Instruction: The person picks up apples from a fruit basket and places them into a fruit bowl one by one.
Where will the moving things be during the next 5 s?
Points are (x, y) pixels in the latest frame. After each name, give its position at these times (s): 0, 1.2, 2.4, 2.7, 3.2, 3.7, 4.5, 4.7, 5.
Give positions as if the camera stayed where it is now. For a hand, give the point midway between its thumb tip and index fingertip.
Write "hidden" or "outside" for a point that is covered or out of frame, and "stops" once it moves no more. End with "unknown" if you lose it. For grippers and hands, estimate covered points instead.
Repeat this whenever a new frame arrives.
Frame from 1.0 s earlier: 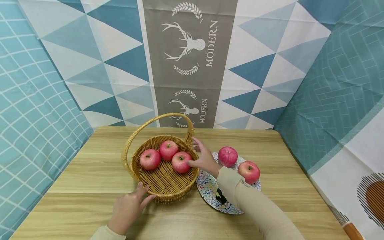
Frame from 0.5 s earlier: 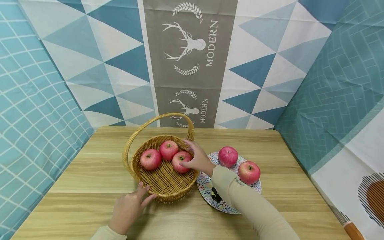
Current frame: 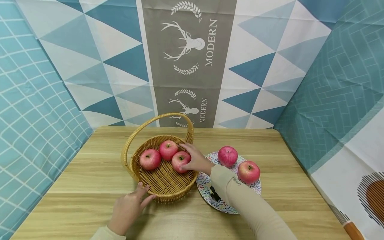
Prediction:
red apple: (181, 162) (179, 162) (175, 166) stops
right hand: (176, 156) (175, 159) (170, 168) (169, 168) (170, 171) (169, 169) stops

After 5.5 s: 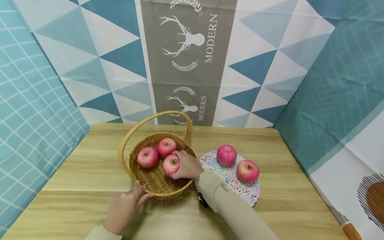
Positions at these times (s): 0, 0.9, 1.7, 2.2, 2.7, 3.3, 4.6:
red apple: (173, 165) (183, 154) (194, 157) (203, 161) (211, 164) (216, 163) (208, 163)
right hand: (167, 167) (179, 153) (189, 157) (198, 161) (205, 163) (211, 163) (203, 164)

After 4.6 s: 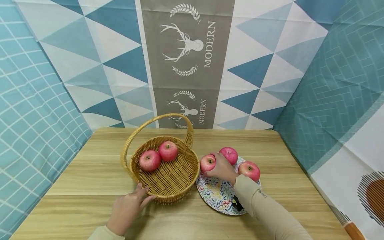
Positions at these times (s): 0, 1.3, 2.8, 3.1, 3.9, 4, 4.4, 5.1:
right hand: (204, 166) (202, 162) (188, 155) (187, 155) (176, 150) stops

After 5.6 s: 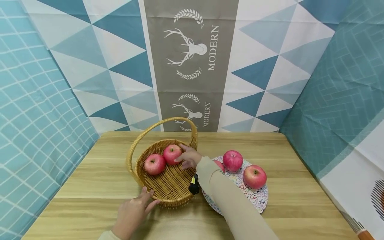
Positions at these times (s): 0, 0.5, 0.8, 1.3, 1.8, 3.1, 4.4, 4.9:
right hand: (173, 152) (173, 146) (173, 147) (170, 151) (169, 152) (167, 162) (163, 155) (164, 159)

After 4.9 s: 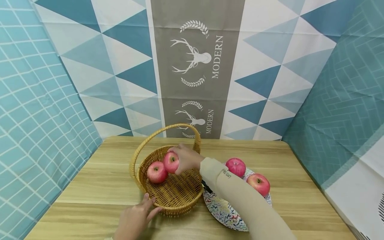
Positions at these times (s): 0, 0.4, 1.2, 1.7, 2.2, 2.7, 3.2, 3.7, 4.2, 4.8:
red apple: (173, 163) (180, 170) (187, 167) (196, 161) (208, 165) (219, 166) (231, 167) (242, 172) (240, 178) (239, 184)
right hand: (167, 165) (175, 172) (183, 168) (192, 163) (203, 166) (214, 170) (226, 172) (236, 175) (235, 179) (233, 187)

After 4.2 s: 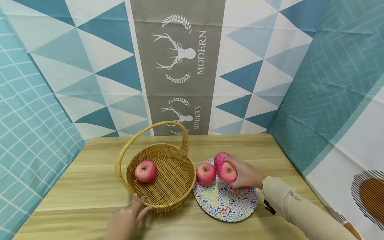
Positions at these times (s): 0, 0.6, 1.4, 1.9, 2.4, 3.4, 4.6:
red apple: (227, 172) (229, 177) (228, 182) stops
right hand: (223, 173) (222, 181) (220, 185) (218, 183) (218, 184) (223, 180) (203, 170)

